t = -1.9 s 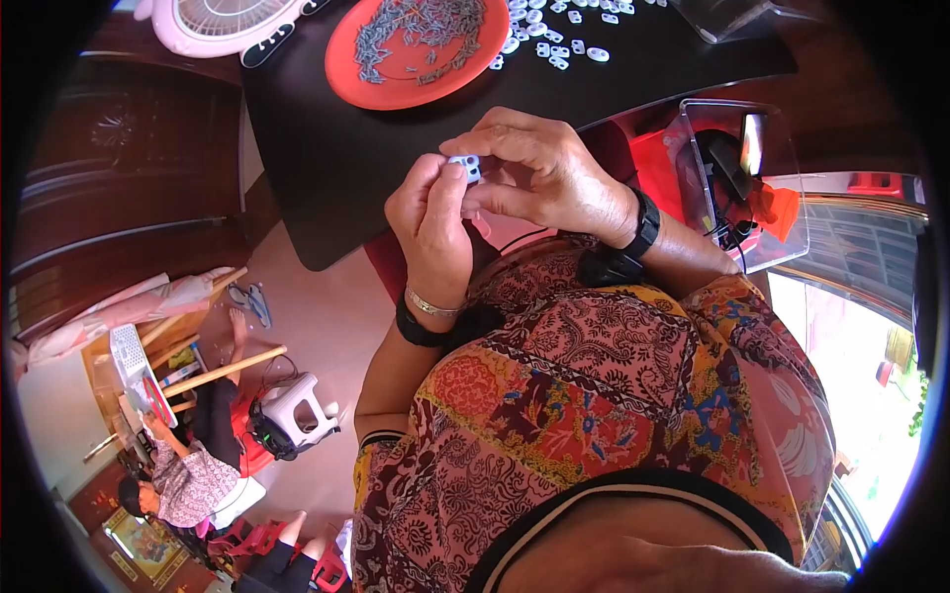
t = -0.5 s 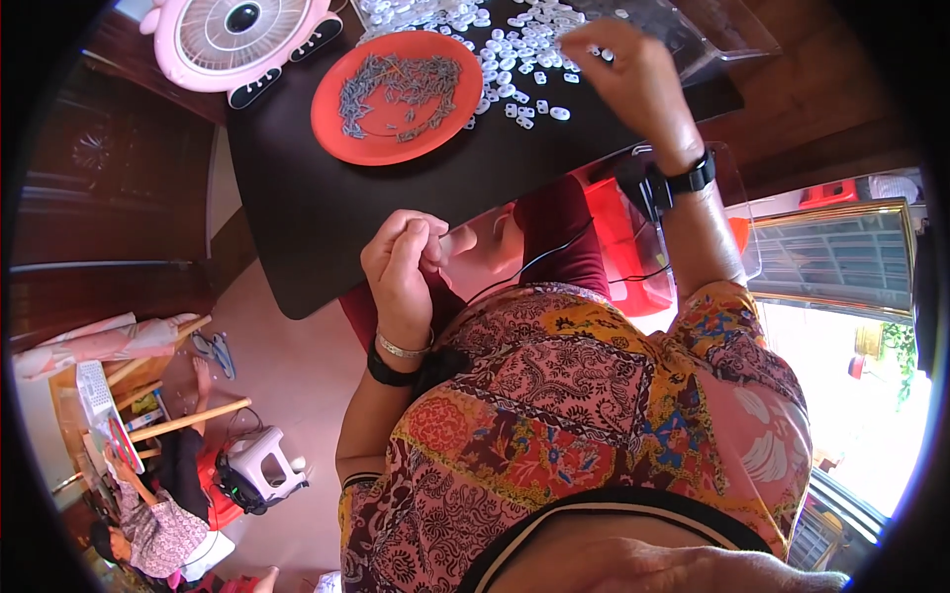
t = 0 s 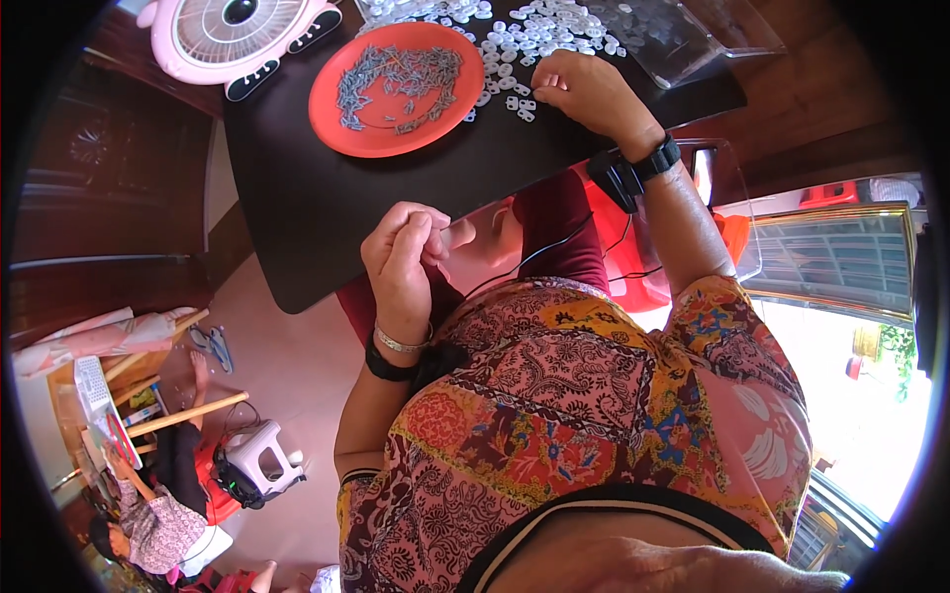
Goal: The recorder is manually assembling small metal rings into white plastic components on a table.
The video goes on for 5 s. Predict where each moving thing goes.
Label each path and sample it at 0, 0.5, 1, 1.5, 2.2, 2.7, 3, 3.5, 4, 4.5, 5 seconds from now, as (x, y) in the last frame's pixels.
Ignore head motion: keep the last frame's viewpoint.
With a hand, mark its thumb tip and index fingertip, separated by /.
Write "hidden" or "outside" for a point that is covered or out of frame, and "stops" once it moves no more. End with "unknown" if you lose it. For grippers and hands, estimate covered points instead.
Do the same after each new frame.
small white two-hole plastic piece: hidden (519, 72) (424, 209) (398, 202) (408, 207) (405, 200) (403, 200) (390, 221) (410, 199) (370, 58) (317, 64)
left hand: (417, 214)/(444, 224) (432, 207)/(452, 216) (429, 213)/(444, 226) (396, 207)/(403, 221) (405, 214)/(411, 228) (404, 206)/(409, 222) (404, 208)/(409, 221) (386, 227)/(406, 227) (398, 208)/(421, 211) (356, 59)/(375, 73) (308, 64)/(327, 70)
right hand: (543, 89)/(542, 82) (525, 76)/(527, 67) (434, 200)/(437, 190) (386, 79)/(391, 72) (408, 90)/(415, 87) (409, 91)/(408, 88) (401, 77)/(397, 74) (377, 171)/(366, 159) (420, 192)/(403, 192) (381, 60)/(368, 57) (342, 43)/(348, 50)

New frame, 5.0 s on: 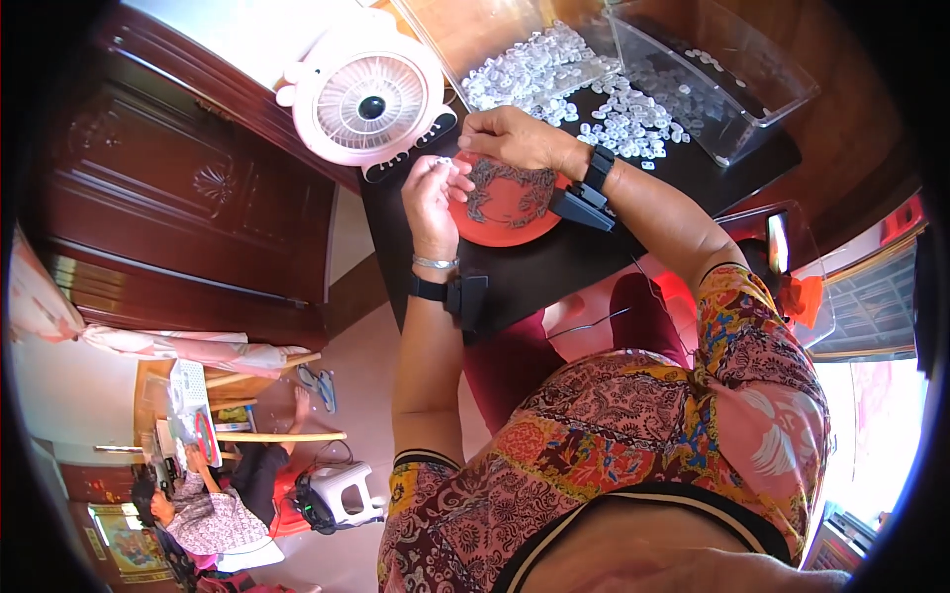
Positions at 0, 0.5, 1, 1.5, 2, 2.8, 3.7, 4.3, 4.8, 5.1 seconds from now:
small white two-hole plastic piece: (445, 163) (461, 169) (464, 174) (467, 174) (472, 178) (472, 177) (505, 138) (526, 150) (510, 147) (520, 155)
left hand: (438, 163)/(453, 168) (461, 171)/(468, 179) (461, 174)/(470, 187) (465, 177)/(473, 188) (469, 177)/(475, 192) (471, 182)/(476, 193) (498, 141)/(507, 151) (523, 150)/(538, 156) (505, 151)/(521, 154) (514, 158)/(528, 165)
right hand: (462, 146)/(468, 151) (468, 155)/(482, 160) (463, 161)/(466, 172) (465, 163)/(468, 170) (467, 166)/(477, 170) (566, 93)/(563, 90) (588, 130)/(580, 129) (532, 134)/(518, 129) (533, 146)/(526, 140) (531, 131)/(526, 131)

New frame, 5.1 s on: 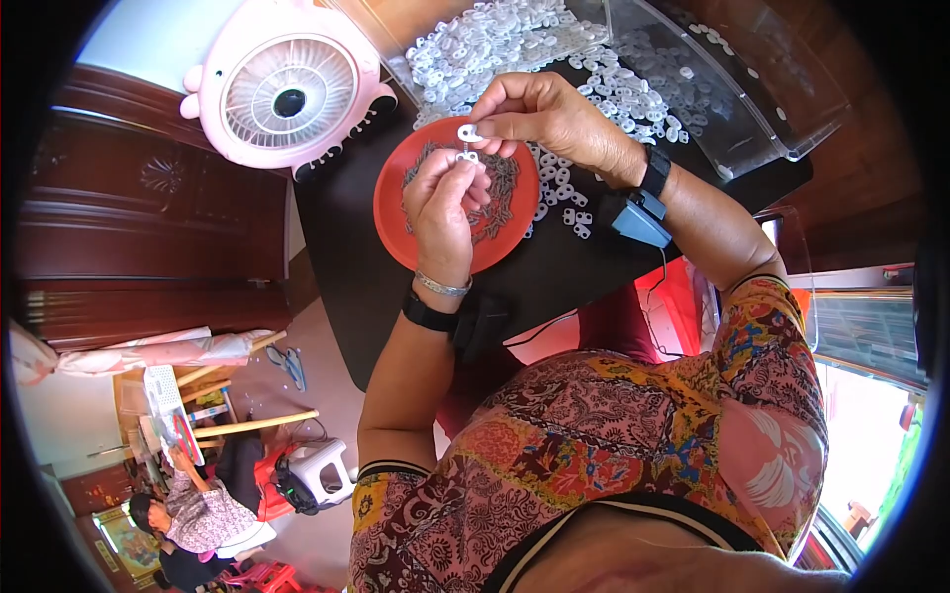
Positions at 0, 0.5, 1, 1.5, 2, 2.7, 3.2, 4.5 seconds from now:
white oval plastic cap: (469, 133) (470, 137) (468, 137) (467, 150) (472, 156) hidden hidden hidden
right hand: (482, 128)/(476, 126) (482, 132)/(470, 129) (482, 134)/(469, 129) (481, 150)/(467, 143) (487, 175)/(471, 147) (485, 181)/(470, 162) outside (528, 125)/(523, 119)

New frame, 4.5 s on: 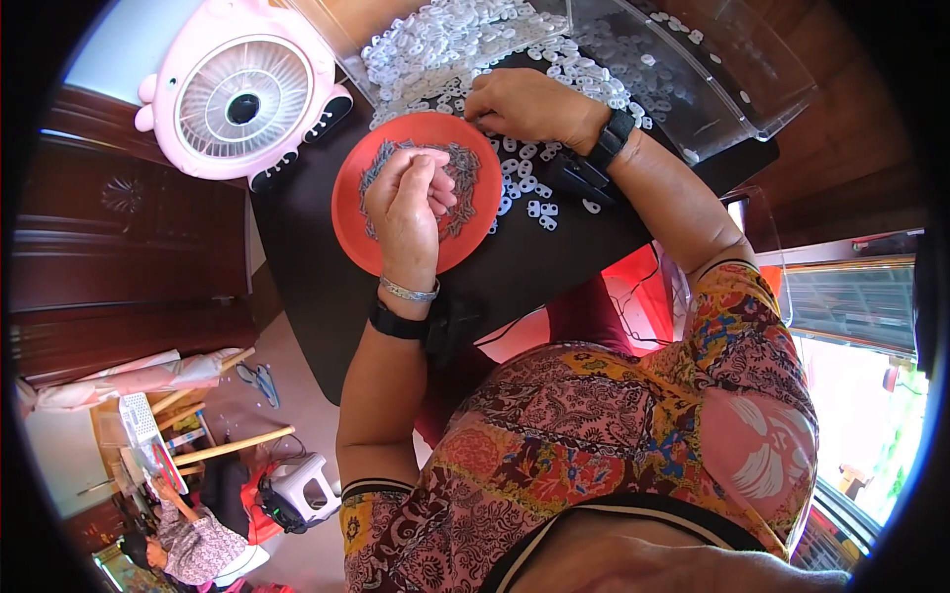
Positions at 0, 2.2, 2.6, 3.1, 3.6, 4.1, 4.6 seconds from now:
orange plate of metal pins: (417, 194) (417, 194) (417, 194) (440, 170) stops
small white two-hole plastic piece: hidden (432, 152) (419, 152) (402, 149) (417, 149) (408, 149) (400, 147)
left hand: (422, 156)/(444, 158) (423, 154)/(437, 165) (423, 157)/(436, 170) (405, 152)/(417, 156) (419, 151)/(425, 159) (413, 154)/(427, 160) (405, 152)/(420, 156)
right hand: (484, 119)/(478, 114) (453, 161)/(452, 148) (451, 138)/(449, 123) (470, 106)/(467, 92) (442, 161)/(434, 145) (473, 182)/(464, 171) (465, 166)/(464, 156)

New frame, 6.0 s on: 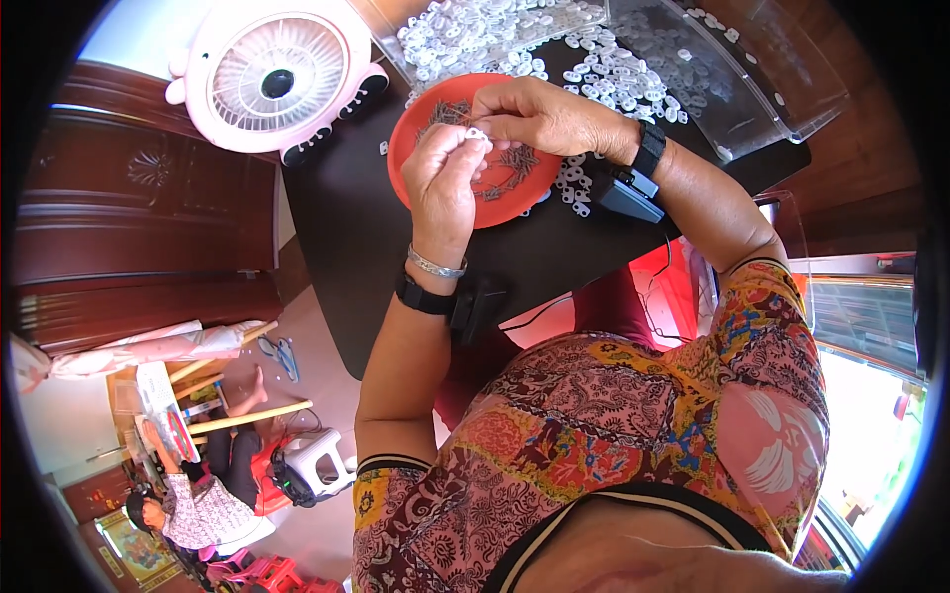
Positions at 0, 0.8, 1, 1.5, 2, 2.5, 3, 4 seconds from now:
small white two-hole plastic piece: (477, 133) (458, 130) (456, 129) (440, 128) (428, 128) (453, 129) (448, 129) (469, 132)
small bunch of metal pins: hidden hidden hidden (465, 139) (468, 128) (467, 132) (470, 120) hidden
left hand: (473, 139)/(482, 140) (451, 136)/(467, 143) (450, 137)/(467, 145) (433, 134)/(448, 139) (426, 132)/(443, 138) (446, 137)/(462, 144) (443, 136)/(458, 138) (461, 137)/(478, 147)

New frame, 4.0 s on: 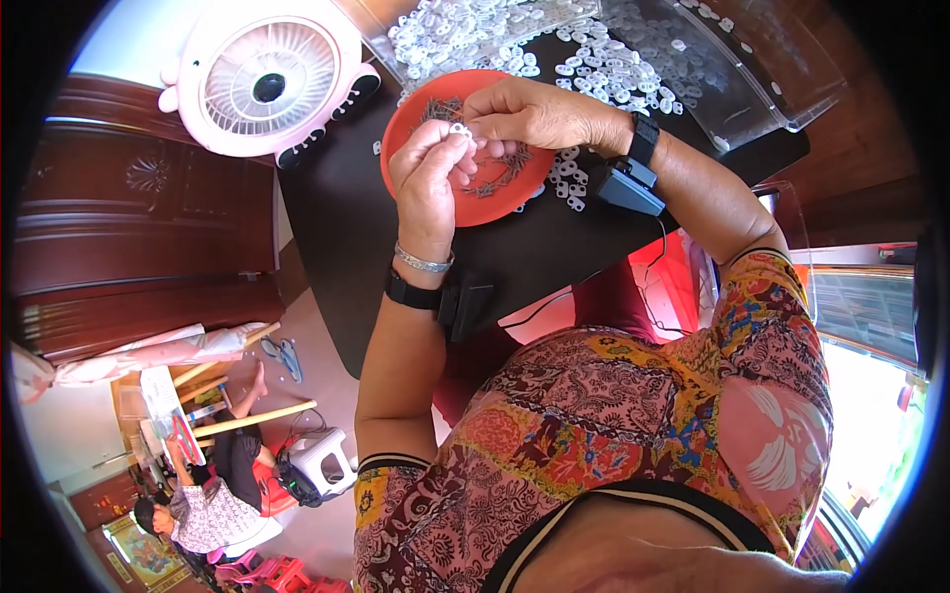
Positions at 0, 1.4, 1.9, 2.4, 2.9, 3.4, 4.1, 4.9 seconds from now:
small white two-hole plastic piece: (460, 129) (448, 126) (462, 127) (469, 130) (448, 125) (453, 128) (451, 127) (428, 125)
left hand: (451, 134)/(470, 143) (442, 133)/(459, 141) (456, 135)/(473, 143) (465, 137)/(476, 140) (440, 132)/(457, 136) (447, 134)/(462, 131) (446, 132)/(462, 133) (421, 132)/(440, 132)
right hand: (469, 132)/(480, 149) (469, 140)/(468, 138) (470, 129)/(477, 126) (467, 123)/(480, 128) (473, 134)/(471, 127) (465, 107)/(476, 124) (473, 128)/(473, 127) (475, 129)/(466, 112)

